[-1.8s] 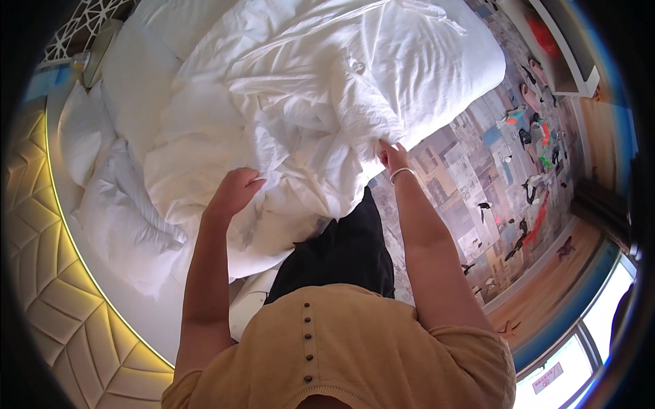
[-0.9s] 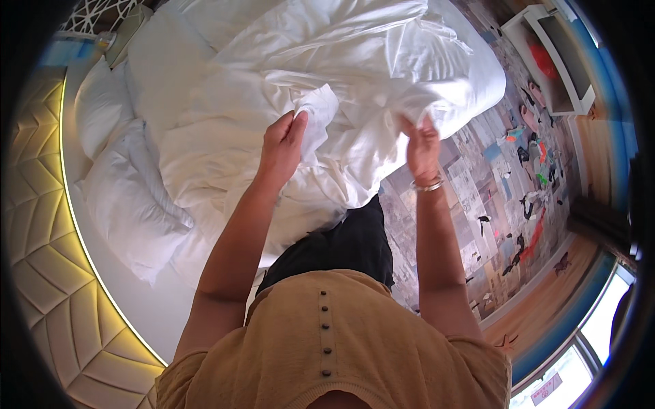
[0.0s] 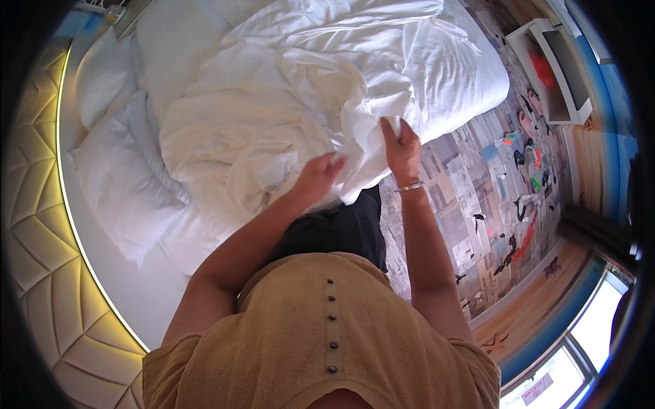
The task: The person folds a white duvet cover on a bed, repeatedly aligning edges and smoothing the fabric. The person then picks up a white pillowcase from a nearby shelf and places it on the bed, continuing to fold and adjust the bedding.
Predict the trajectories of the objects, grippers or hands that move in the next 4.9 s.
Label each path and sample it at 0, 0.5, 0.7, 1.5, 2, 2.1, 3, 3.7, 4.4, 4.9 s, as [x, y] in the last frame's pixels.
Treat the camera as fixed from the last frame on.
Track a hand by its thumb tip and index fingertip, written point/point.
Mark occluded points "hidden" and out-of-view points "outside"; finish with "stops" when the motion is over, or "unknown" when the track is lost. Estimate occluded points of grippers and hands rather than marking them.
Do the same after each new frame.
white duvet cover: [312, 112] [324, 78] [325, 84] [318, 96] [326, 103] [329, 95] [284, 101] [318, 79] [300, 117] [333, 119]
left hand: [345, 163]/[340, 161] [370, 144]/[378, 124] [385, 161]/[395, 131] [344, 145]/[352, 138] [355, 161]/[373, 147] [353, 153]/[370, 144] [358, 187]/[350, 177] [309, 100]/[306, 92] [322, 108]/[330, 99] [356, 68]/[351, 63]
right hand: [381, 125]/[387, 130] [396, 120]/[391, 115] [398, 127]/[389, 121] [395, 187]/[385, 187] [395, 213]/[385, 215] [399, 211]/[389, 212] [358, 196]/[358, 181] [408, 190]/[410, 175] [475, 167]/[469, 159] [502, 163]/[497, 167]

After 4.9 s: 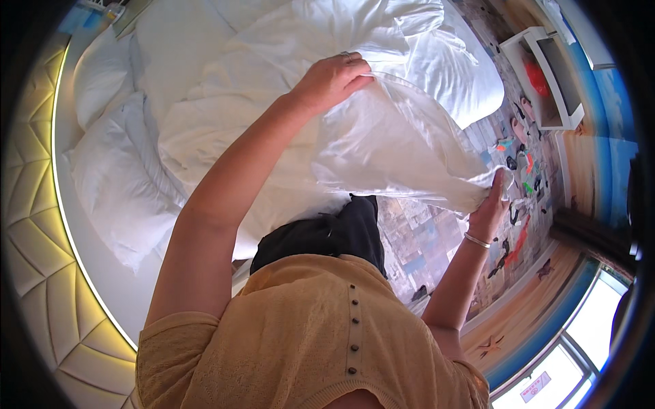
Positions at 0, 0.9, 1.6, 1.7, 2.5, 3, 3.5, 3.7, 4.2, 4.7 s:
white duvet cover: [343, 128] [316, 105] [326, 119] [323, 123] [346, 176] [352, 164] [336, 140] [320, 135] [337, 120] [346, 137]
left hand: [369, 80]/[364, 75] [349, 144]/[344, 134] [348, 182]/[354, 168] [356, 193]/[355, 175] [404, 235]/[408, 228] [438, 244]/[432, 233] [411, 255]/[403, 242] [391, 228]/[392, 215] [417, 238]/[414, 248] [468, 248]/[467, 243]
right hand: [500, 172]/[495, 175] [386, 156]/[383, 145] [377, 193]/[358, 176] [383, 200]/[361, 184] [416, 254]/[419, 247] [392, 210]/[385, 210] [359, 107]/[355, 113] [347, 111]/[343, 117] [391, 64]/[389, 70] [338, 151]/[347, 158]

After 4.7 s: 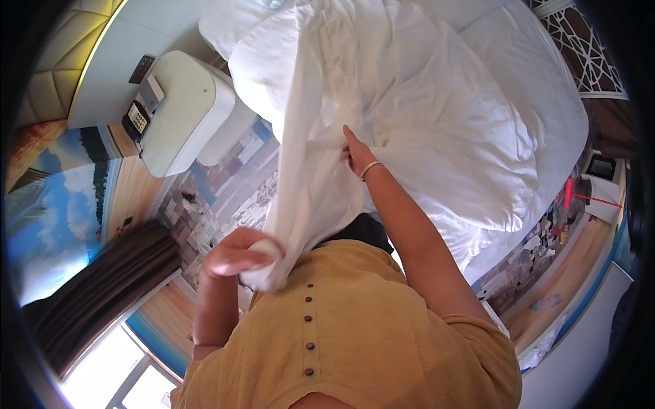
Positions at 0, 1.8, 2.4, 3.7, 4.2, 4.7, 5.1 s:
white duvet cover: [358, 128] [394, 123] [379, 137] [406, 109] [399, 103] [398, 104] [393, 99]
left hand: [268, 257]/[273, 258] [291, 240]/[297, 225] [99, 174]/[109, 145] [329, 223]/[343, 196] [354, 227]/[360, 209] [385, 225]/[386, 212] [390, 210]/[396, 185]
right hand: [346, 131]/[341, 141] [377, 163]/[384, 162] [424, 232]/[436, 226] [409, 172]/[384, 169] [474, 164]/[485, 163] [397, 179]/[399, 171] [426, 180]/[419, 167]

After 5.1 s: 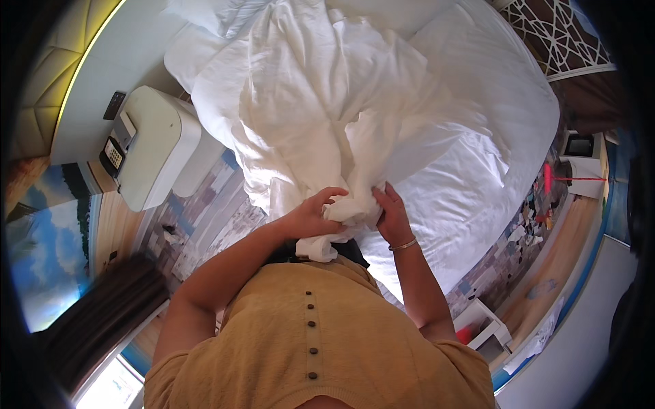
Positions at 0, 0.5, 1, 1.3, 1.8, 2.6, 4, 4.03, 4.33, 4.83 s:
white duvet cover: [333, 118] [339, 116] [363, 106] [382, 107] [365, 130] [355, 147] [367, 121] [365, 120] [350, 123] [336, 134]
left hand: [341, 226]/[346, 201] [341, 215]/[335, 211] [338, 188]/[345, 177] [326, 169]/[334, 166] [311, 205]/[310, 186] [294, 154]/[295, 149] [341, 148]/[345, 158] [341, 146]/[344, 157] [325, 152]/[327, 157] [283, 199]/[293, 192]
right hand: [375, 192]/[367, 180] [358, 186]/[370, 163] [365, 159]/[360, 155] [360, 155]/[346, 158] [429, 214]/[428, 220] [397, 254]/[394, 258] [309, 233]/[315, 226] [305, 235]/[310, 229] [304, 226]/[308, 225] [279, 238]/[291, 216]

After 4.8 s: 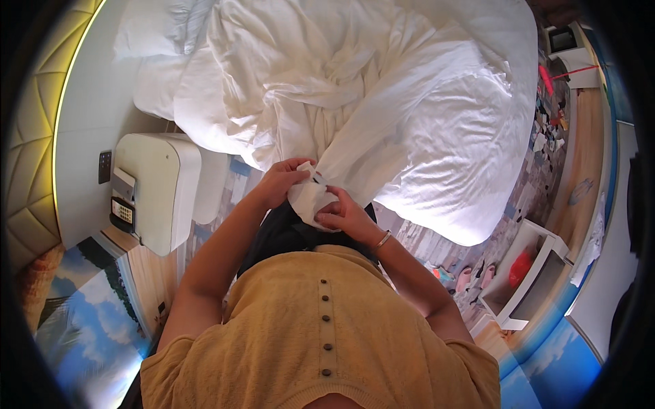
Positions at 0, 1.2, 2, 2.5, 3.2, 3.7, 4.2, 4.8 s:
white duvet cover: [338, 87] [381, 81] [381, 71] [365, 75] [340, 75] [330, 73] [346, 86] [338, 96]
left hand: [310, 174]/[316, 164] [342, 116]/[352, 109] [366, 168]/[365, 161] [359, 207]/[357, 199] [349, 194]/[350, 188] [356, 157]/[346, 156] [367, 154]/[362, 146] [365, 182]/[354, 176]
right hand: [320, 216]/[324, 189] [443, 179]/[442, 167] [439, 109]/[433, 105] [403, 148]/[383, 148] [378, 155]/[368, 160] [352, 180]/[345, 176] [393, 149]/[392, 144] [430, 124]/[421, 121]

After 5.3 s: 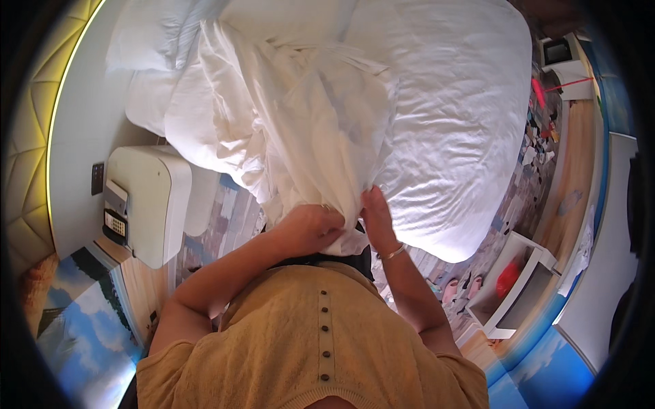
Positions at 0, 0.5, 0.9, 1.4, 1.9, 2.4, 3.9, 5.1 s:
white duvet cover: [302, 128] [299, 133] [279, 128] [273, 134] [291, 136] [284, 123] [296, 140] [315, 134]
left hand: [339, 231]/[331, 228] [340, 226]/[342, 200] [328, 217]/[349, 203] [287, 164]/[295, 152] [273, 192]/[275, 181] [321, 160]/[331, 161] [346, 173]/[355, 155] [306, 131]/[323, 115]
right hand: [358, 191]/[355, 185] [374, 145]/[379, 132] [421, 154]/[437, 123] [405, 126]/[407, 118] [409, 113]/[386, 115] [371, 120]/[359, 121] [354, 172]/[356, 163] [358, 173]/[361, 165]

